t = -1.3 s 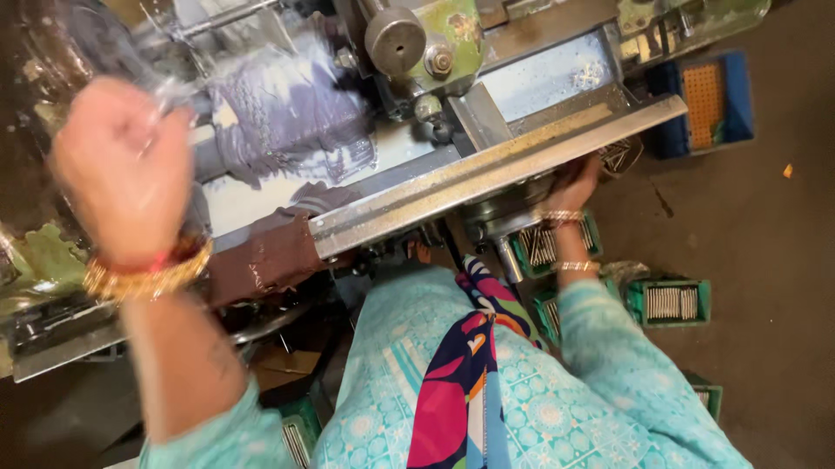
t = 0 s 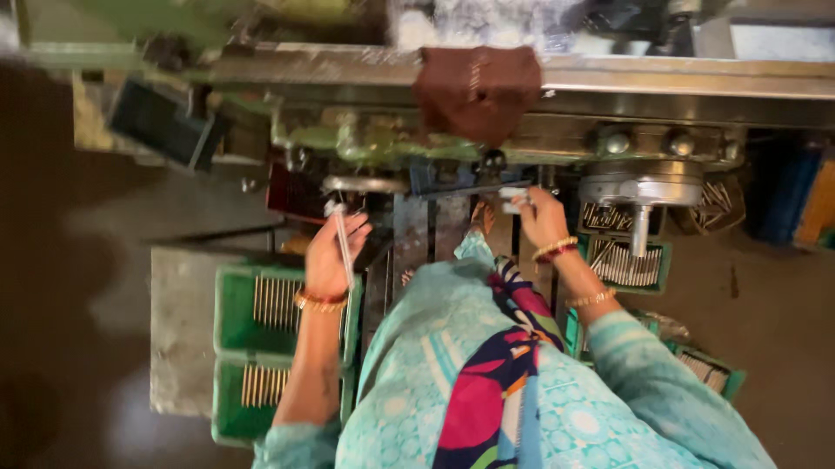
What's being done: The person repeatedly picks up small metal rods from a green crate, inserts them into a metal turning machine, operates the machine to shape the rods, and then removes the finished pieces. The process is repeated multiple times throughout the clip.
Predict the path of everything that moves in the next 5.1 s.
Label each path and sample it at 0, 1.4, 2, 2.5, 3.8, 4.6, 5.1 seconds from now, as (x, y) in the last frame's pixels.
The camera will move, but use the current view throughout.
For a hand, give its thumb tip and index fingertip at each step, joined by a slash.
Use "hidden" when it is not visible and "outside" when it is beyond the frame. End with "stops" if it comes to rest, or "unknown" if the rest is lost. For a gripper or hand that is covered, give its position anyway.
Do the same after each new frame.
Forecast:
slim steel rod: (344, 246) (396, 256) (309, 267) (351, 233) (353, 263) (344, 278) (342, 263)
round steel clamp collar with screw: (335, 208) (383, 210) (308, 260) (352, 223) (361, 251) (357, 265) (348, 255)
small metal gauge: (514, 199) (418, 267) (544, 174) hidden hidden hidden hidden
left hand: (332, 220)/(347, 218) (366, 221)/(397, 219) (318, 253)/(311, 262) (367, 219)/(350, 216) (360, 257)/(346, 253) (351, 264)/(340, 272) (350, 250)/(346, 259)
right hand: (519, 201)/(518, 193) (434, 273)/(418, 261) (552, 172)/(551, 174) (501, 193)/(498, 194) (391, 229)/(386, 244) (375, 236)/(373, 242) (372, 235)/(368, 245)

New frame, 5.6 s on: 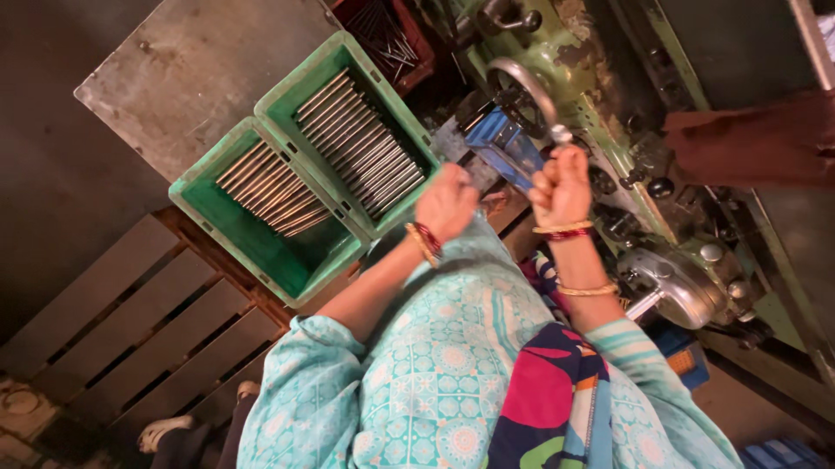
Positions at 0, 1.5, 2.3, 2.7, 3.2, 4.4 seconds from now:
slim steel rod: hidden (418, 128) (554, 155) (674, 178) outside hidden
round steel clamp collar with screw: (560, 134) (515, 124) (579, 179) (627, 221) outside hidden
left hand: (468, 186)/(462, 177) (419, 131)/(421, 123) (576, 161)/(574, 153) (635, 232)/(623, 218) outside outside
right hand: (571, 148)/(561, 155) (530, 129)/(521, 141) (572, 154)/(561, 159) (579, 213)/(569, 226) outside outside

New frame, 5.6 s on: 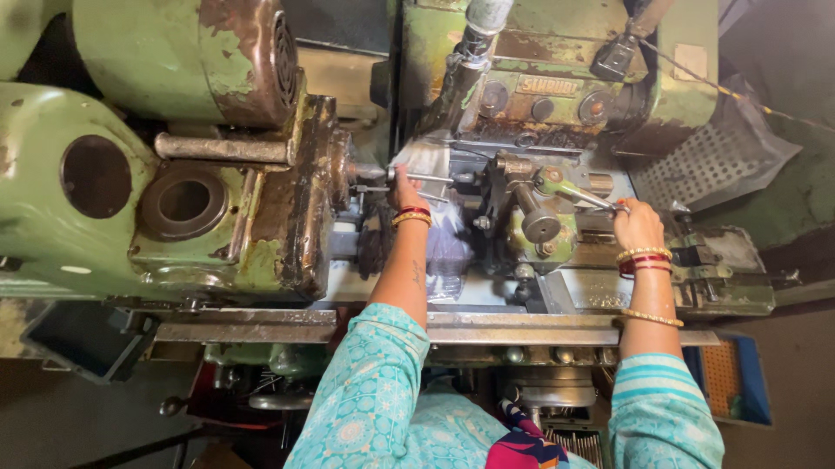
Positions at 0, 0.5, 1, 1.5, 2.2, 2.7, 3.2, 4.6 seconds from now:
slim steel rod: (425, 195) (425, 196) (434, 202) (325, 236) outside outside outside hidden
round steel clamp collar with screw: hidden hidden hidden (297, 238) (277, 467) outside (333, 422) (291, 457)
left hand: (393, 153)/(401, 159) (391, 152)/(399, 161) (456, 203)/(446, 201) (317, 260)/(295, 241) (288, 463)/(270, 452) outside outside outside
right hand: (617, 201)/(615, 196) (612, 229)/(612, 212) (749, 330)/(733, 335) (577, 364)/(591, 362) (299, 442)/(297, 452) outside (339, 426)/(340, 429) (303, 462)/outside

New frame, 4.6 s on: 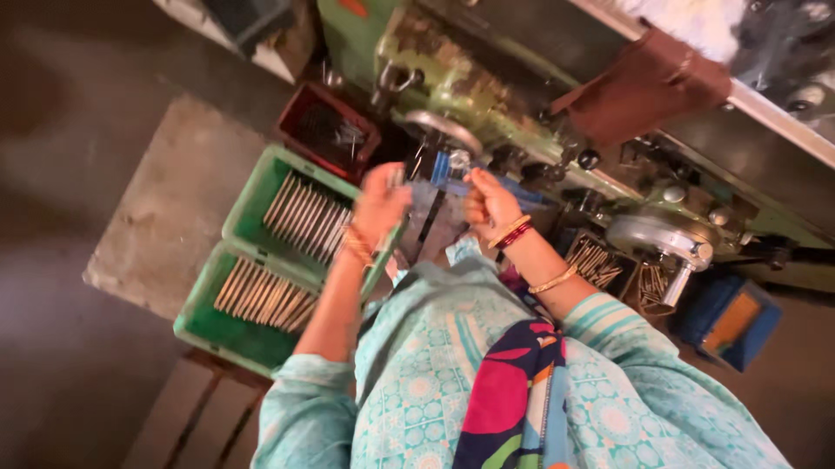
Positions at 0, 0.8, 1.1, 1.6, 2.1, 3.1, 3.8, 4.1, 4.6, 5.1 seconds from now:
slim steel rod: (395, 182) (488, 161) (507, 143) (594, 122) (666, 67) (738, 70) outside outside stops
round steel clamp collar with screw: (459, 162) (496, 165) (530, 179) (622, 167) (660, 68) (732, 71) outside outside outside outside
small metal key wrench: hidden hidden hidden (607, 152) outside outside hidden hidden hidden hidden
left hand: (405, 187)/(397, 162) (514, 177)/(515, 166) (556, 179)/(535, 175) (645, 162)/(620, 156) (696, 63)/(655, 70) (764, 62)/(726, 65) outside outside outside outside
right hand: (475, 168)/(471, 179) (507, 163)/(500, 179) (529, 175)/(534, 205) (629, 144)/(619, 156) outside/(828, 154) outside outside outside outside outside

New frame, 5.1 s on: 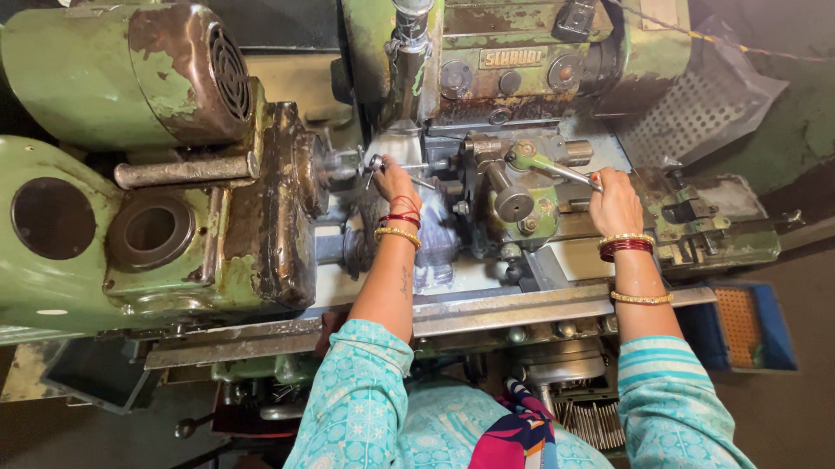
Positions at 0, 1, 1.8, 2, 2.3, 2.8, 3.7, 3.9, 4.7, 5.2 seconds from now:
slim steel rod: (402, 167) (403, 167) (403, 192) (405, 190) (405, 185) (395, 190) (154, 441) (275, 445) outside outside
slim steel rod: (410, 177) (411, 177) (396, 175) (395, 171) (397, 170) (395, 166) (395, 166) (395, 166) hidden hidden
round steel clamp collar with screw: (361, 167) (363, 167) hidden hidden hidden hidden (149, 435) (275, 439) outside outside
round steel clamp collar with screw: (377, 163) (380, 161) (367, 171) (366, 169) (364, 170) (360, 169) (360, 169) (360, 169) hidden hidden
left hand: (381, 151)/(390, 156) (389, 149)/(396, 156) (374, 156)/(381, 163) (367, 153)/(377, 159) (364, 149)/(375, 150) (367, 152)/(383, 164) (164, 413)/(148, 424) (283, 439)/(267, 435) outside outside
right hand: (600, 185)/(597, 179) (600, 186)/(596, 178) (602, 173)/(599, 166) (601, 171)/(596, 171) (589, 199)/(592, 195) (733, 244)/(737, 226) (428, 414)/(426, 408) (330, 420)/(336, 424) outside (314, 464)/outside

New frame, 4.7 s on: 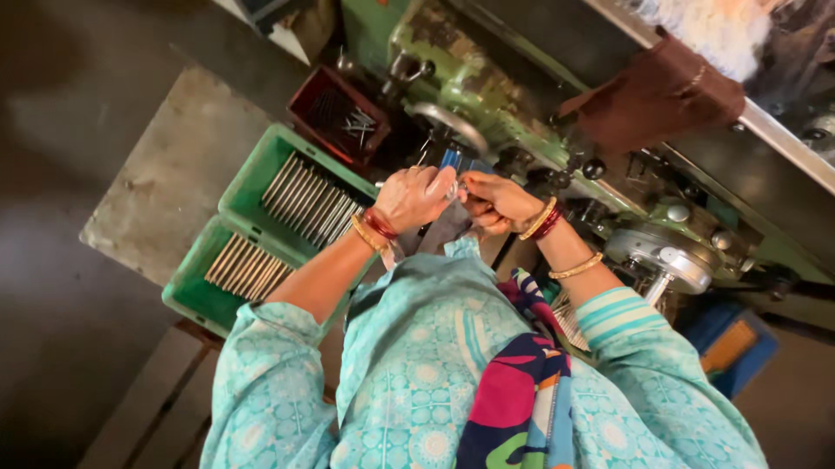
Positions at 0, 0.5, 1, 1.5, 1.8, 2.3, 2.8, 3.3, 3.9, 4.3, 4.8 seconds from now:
slim steel rod: (412, 189) (425, 202) hidden hidden hidden hidden hidden hidden hidden hidden hidden
slim steel rod: hidden hidden hidden (294, 298) (245, 262) (434, 203) (443, 194) (458, 182) (495, 160) (459, 118) (581, 94)
round steel clamp collar with screw: (453, 190) (474, 157) (544, 179) (528, 174) (510, 171) (457, 160) (462, 150) (481, 181) (512, 174) (459, 116) (582, 93)
small metal key wrench: hidden hidden hidden hidden hidden hidden hidden hidden (549, 181) (653, 175) (780, 178)
left hand: (459, 194)/(447, 180) (436, 209)/(427, 197) (303, 218)/(306, 218) (317, 290)/(315, 290) (227, 248)/(218, 238) (454, 177)/(459, 146) (457, 167)/(457, 146) (494, 202)/(494, 179) (540, 164)/(507, 167) (493, 124)/(495, 116) (625, 92)/(602, 116)
right hand: (464, 178)/(463, 193) (487, 161)/(484, 166) (555, 178)/(545, 187) (541, 181)/(534, 190) (517, 178)/(513, 188) (473, 171)/(462, 180) (485, 160)/(477, 170) (489, 174)/(487, 200) (560, 174)/(545, 188) (651, 173)/(638, 183) (783, 177)/(763, 182)

